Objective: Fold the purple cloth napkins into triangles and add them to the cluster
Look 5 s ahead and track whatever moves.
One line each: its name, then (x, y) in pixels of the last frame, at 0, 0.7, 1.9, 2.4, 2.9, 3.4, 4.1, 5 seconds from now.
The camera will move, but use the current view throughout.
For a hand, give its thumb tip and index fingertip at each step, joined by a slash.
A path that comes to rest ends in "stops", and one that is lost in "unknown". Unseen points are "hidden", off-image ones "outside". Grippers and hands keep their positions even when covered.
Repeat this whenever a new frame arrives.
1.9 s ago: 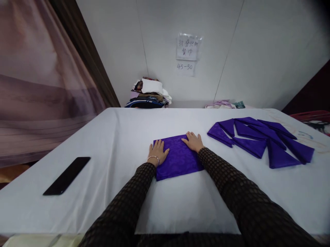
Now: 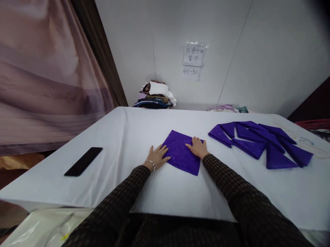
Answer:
left hand: (171, 157)/(170, 149) (179, 173)/(182, 168) (183, 173)/(184, 170) (182, 165)/(181, 168) (175, 155)/(173, 146) (169, 152)/(166, 144) (168, 153)/(165, 146) (162, 152)/(162, 149)
right hand: (186, 143)/(192, 138) (202, 154)/(197, 147) (199, 179)/(190, 170) (193, 164)/(190, 162) (189, 147)/(187, 143) (187, 142)/(186, 138) stops

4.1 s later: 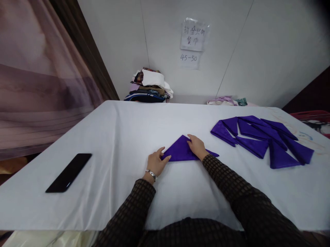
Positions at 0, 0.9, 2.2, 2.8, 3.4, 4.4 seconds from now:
left hand: (169, 156)/(165, 148) (163, 155)/(162, 151) (187, 158)/(186, 149) (187, 157)/(183, 145) (189, 157)/(183, 145) (183, 160)/(181, 147)
right hand: (189, 141)/(187, 135) (188, 141)/(187, 135) (187, 141)/(189, 136) (179, 148)/(180, 138) (201, 149)/(203, 139) (179, 155)/(179, 144)

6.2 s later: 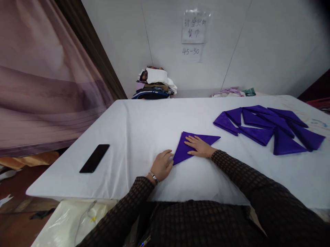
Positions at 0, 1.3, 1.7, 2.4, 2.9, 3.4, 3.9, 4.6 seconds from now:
left hand: (172, 163)/(175, 158) (184, 151)/(186, 156) (180, 153)/(183, 152) (184, 147)/(184, 145) (184, 148)/(185, 146) (181, 145)/(181, 142) (180, 147)/(180, 141) (170, 149)/(171, 144)
right hand: (188, 154)/(184, 142) (191, 170)/(188, 172) (195, 165)/(191, 164) (202, 144)/(202, 143) (202, 137)/(204, 140) (204, 138)/(205, 140) (204, 139)/(204, 138) (205, 139)/(204, 138)

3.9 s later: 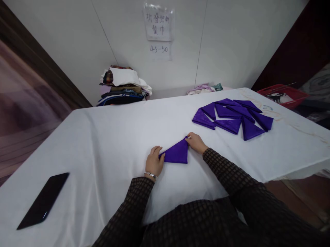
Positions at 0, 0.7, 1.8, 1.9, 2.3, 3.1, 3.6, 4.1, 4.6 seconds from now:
left hand: (163, 154)/(163, 148) (153, 159)/(153, 153) (180, 159)/(180, 149) (182, 162)/(180, 151) (181, 165)/(180, 153) (182, 165)/(180, 153) (181, 166)/(180, 154) (183, 167)/(179, 153) (183, 168)/(179, 153)
right hand: (186, 139)/(186, 138) (187, 139)/(187, 138) (187, 138)/(186, 138) (187, 139)/(185, 137) (186, 140)/(185, 139) (185, 138)/(188, 140) (172, 157)/(169, 150) (171, 156)/(169, 145) (176, 147)/(175, 138)

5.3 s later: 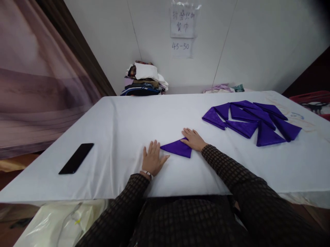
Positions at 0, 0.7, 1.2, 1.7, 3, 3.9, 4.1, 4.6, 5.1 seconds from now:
left hand: (170, 156)/(163, 143) (188, 155)/(182, 141) (188, 155)/(182, 140) (189, 156)/(183, 140) (187, 157)/(182, 140) (179, 162)/(174, 147) (168, 158)/(163, 146) (185, 156)/(179, 141) (185, 159)/(180, 143)
right hand: (181, 140)/(181, 132) (182, 138)/(182, 131) (185, 131)/(187, 124) (173, 144)/(173, 134) (176, 150)/(177, 138) (176, 152)/(176, 140) (176, 152)/(176, 140) (177, 149)/(176, 140) (185, 140)/(184, 131)

